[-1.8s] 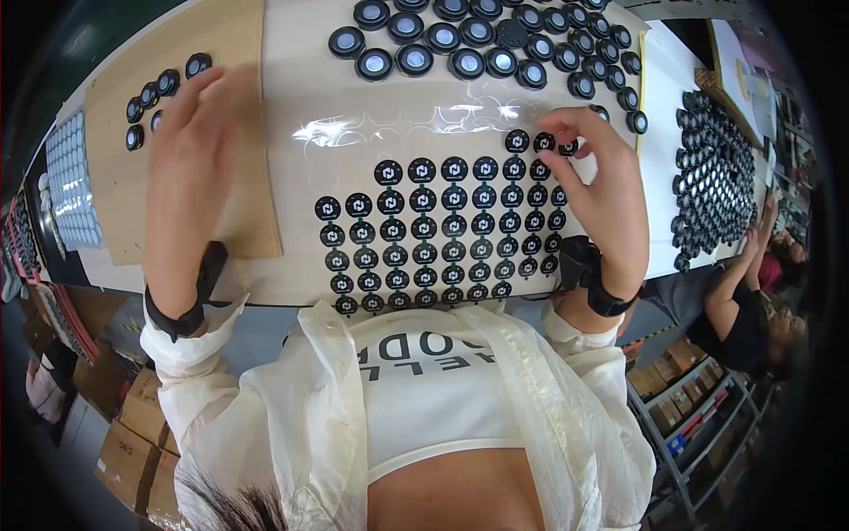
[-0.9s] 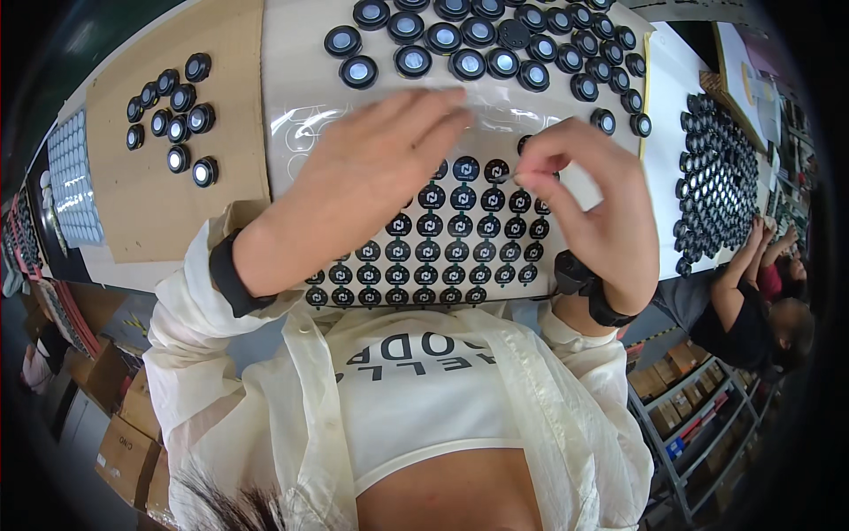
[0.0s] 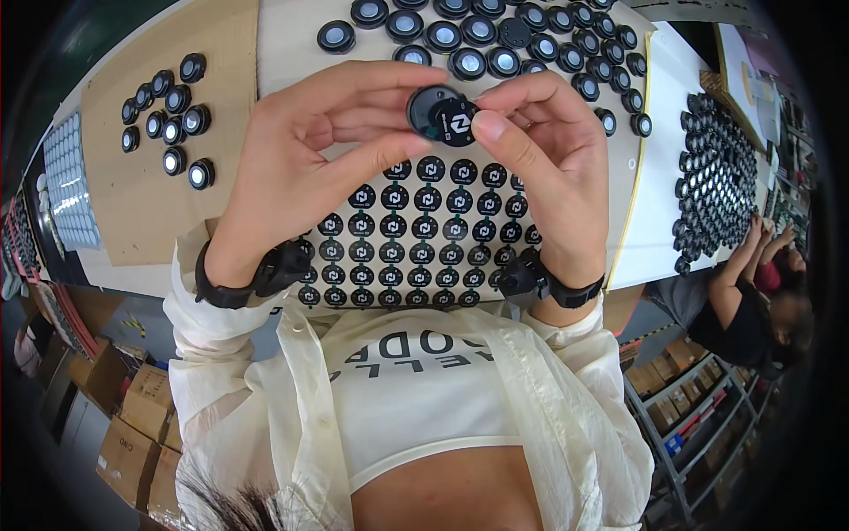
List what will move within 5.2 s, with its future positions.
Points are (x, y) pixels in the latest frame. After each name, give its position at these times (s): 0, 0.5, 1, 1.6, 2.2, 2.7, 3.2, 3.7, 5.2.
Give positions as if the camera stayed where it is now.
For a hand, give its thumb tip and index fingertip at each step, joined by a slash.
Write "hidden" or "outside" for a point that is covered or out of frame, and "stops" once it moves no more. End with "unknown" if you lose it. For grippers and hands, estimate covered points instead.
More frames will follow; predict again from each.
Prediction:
round black cap: (434, 113) (439, 112) (439, 111) (440, 103) (380, 101) (277, 93) (202, 97) stops
round black cap: (336, 36) (336, 36) (336, 36) (336, 36) (336, 36) (336, 36) (429, 104) hidden (441, 121)
round black logo sticker: (458, 122) (447, 114) (446, 111) (445, 103) (384, 101) hidden hidden hidden hidden
left hand: (411, 141)/(433, 71) (408, 142)/(433, 74) (408, 141)/(436, 77) (427, 128)/(438, 69) (372, 126)/(385, 66) (277, 69)/(286, 21) (404, 122)/(412, 82) (467, 167)/(497, 135) (424, 162)/(437, 74)
right hand: (477, 129)/(479, 99) (470, 124)/(474, 97) (463, 119)/(471, 98) (461, 112)/(466, 89) (447, 130)/(436, 90) (548, 141)/(547, 113) (534, 148)/(534, 134) (540, 155)/(540, 147) (527, 158)/(539, 121)

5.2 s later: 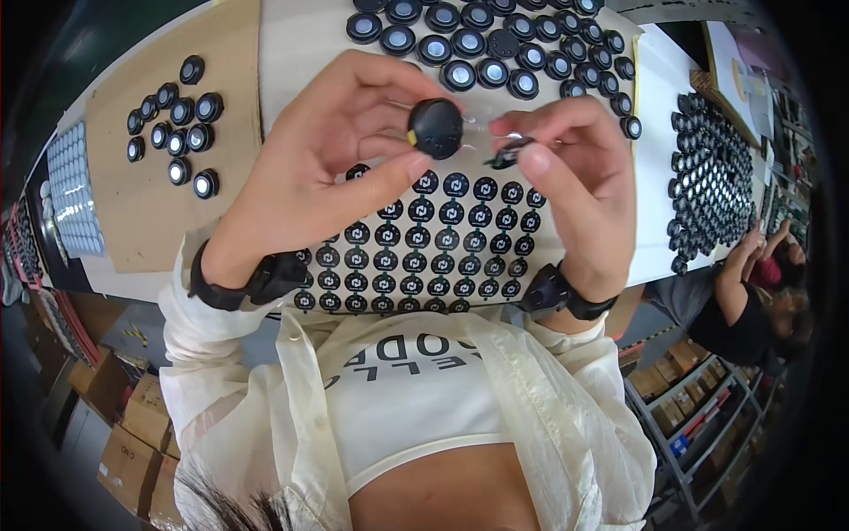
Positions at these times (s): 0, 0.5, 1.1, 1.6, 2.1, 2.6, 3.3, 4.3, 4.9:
round black cap: (435, 127) (427, 121) (441, 115) (444, 118) (422, 104) (220, 127) (210, 126) stops
round black cap: (398, 40) (398, 40) (398, 40) (398, 40) (398, 40) (398, 40) (398, 40) (398, 40) (429, 102)
round black logo sticker: (511, 153) (457, 128) (448, 117) (450, 118) (430, 102) hidden hidden hidden hidden
round black logo sticker: (539, 187) (539, 187) (539, 187) (539, 187) (539, 187) (539, 187) (543, 176) (564, 178) (473, 118)
left hand: (421, 167)/(432, 83) (422, 160)/(418, 76) (424, 152)/(434, 78) (424, 153)/(437, 82) (418, 134)/(423, 70) (221, 141)/(224, 104) (488, 179)/(532, 143) (457, 143)/(492, 114) (405, 131)/(427, 73)
right hand: (518, 161)/(529, 126) (473, 140)/(475, 109) (469, 128)/(477, 105) (468, 128)/(473, 106) (447, 128)/(453, 100) (534, 153)/(527, 122) (553, 169)/(554, 159) (575, 185)/(586, 177) (490, 124)/(493, 95)

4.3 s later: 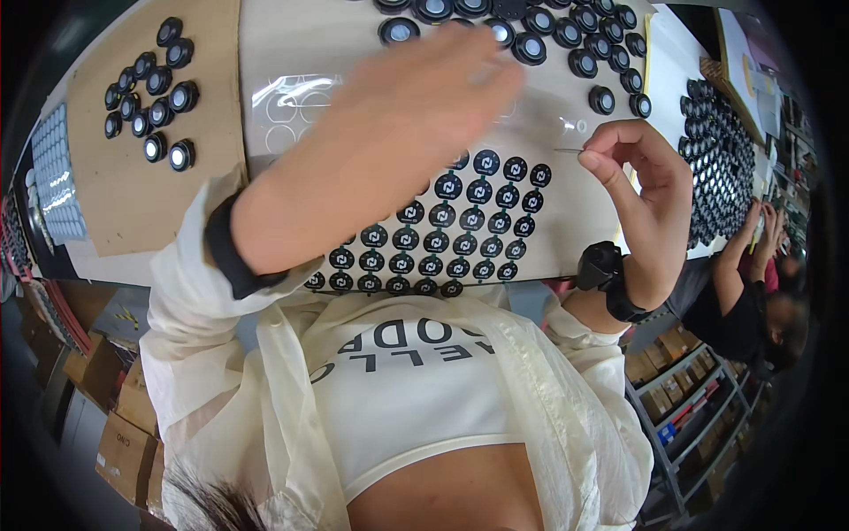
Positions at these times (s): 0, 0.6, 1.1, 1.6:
round black cap: (398, 32) (419, 60) (437, 82) (441, 75)
round black logo sticker: (570, 151) (477, 76) (453, 82) (450, 74)
left hand: (454, 109)/(494, 77) (396, 93)/(421, 31) (410, 111)/(428, 42) (412, 102)/(425, 34)
right hand: (583, 158)/(594, 151) (493, 84)/(496, 53) (478, 91)/(478, 63) (469, 80)/(472, 53)

